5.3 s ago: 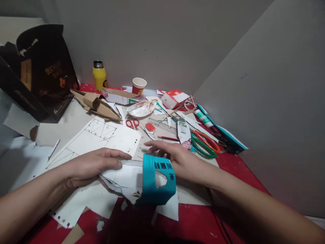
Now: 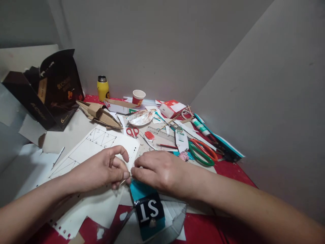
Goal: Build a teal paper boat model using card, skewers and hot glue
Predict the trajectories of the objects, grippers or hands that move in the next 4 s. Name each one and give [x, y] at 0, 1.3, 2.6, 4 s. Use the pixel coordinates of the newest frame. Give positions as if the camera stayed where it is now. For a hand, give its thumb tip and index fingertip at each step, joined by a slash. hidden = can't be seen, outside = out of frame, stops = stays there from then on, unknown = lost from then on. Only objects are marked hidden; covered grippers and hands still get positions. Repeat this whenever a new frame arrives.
teal and white paper boat: [151, 214] [153, 214] [154, 211] [159, 213]
short thin skewer piece: [125, 179] hidden hidden [154, 196]
left hand: [130, 175]/[127, 165] [123, 153]/[125, 158] [143, 192]/[139, 179] [150, 205]/[147, 180]
right hand: [137, 173]/[137, 174] [161, 145]/[159, 150] [168, 192]/[170, 200] [160, 200]/[165, 200]

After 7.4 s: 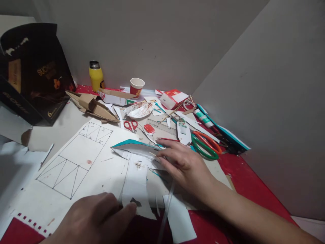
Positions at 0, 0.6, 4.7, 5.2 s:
teal and white paper boat: [138, 155] [140, 156] [141, 169] [141, 170]
pink hot glue gun: [188, 159] [188, 159] hidden [183, 233]
left hand: [120, 221]/[134, 210] [119, 234]/[136, 216] [124, 240]/[138, 230] [125, 237]/[138, 231]
right hand: [161, 157]/[157, 159] [159, 212]/[151, 216] unknown

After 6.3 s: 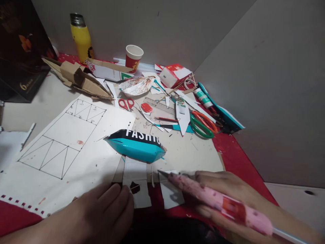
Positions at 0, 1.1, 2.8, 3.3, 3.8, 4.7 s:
pink hot glue gun: [218, 201] [197, 163] [210, 156] [212, 171] [216, 193] [196, 182]
left hand: [117, 209]/[132, 202] [125, 202]/[134, 196] [98, 138]/[89, 150] [94, 140]/[94, 149] [78, 152]/[89, 154] [97, 138]/[92, 145]
right hand: [192, 205]/[193, 201] [198, 170]/[201, 167] [197, 165]/[189, 146] unknown

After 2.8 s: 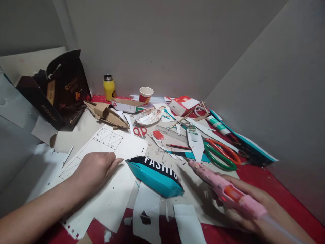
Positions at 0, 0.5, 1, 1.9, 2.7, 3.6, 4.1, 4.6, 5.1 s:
pink hot glue gun: [229, 192] [230, 209] [233, 234] [208, 216] [207, 232] [205, 235] [207, 237] [209, 240] [199, 242]
left hand: [119, 161]/[111, 171] [115, 162]/[114, 170] [103, 172]/[110, 174] [119, 162]/[115, 167] [141, 203]/[134, 196] [129, 155]/[127, 157] [125, 149]/[125, 153] [126, 177]/[131, 178] [130, 197]/[144, 203]

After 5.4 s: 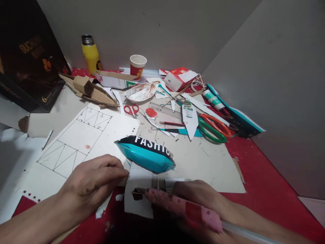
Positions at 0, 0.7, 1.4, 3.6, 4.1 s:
pink hot glue gun: [185, 209] [183, 208] [183, 207] hidden [207, 161]
left hand: [118, 175]/[130, 178] [119, 177]/[124, 180] [122, 177]/[127, 180] [139, 188]/[137, 198] [147, 183]/[140, 193]
right hand: [175, 215]/[150, 199] [174, 209]/[151, 199] [171, 204]/[152, 201] unknown

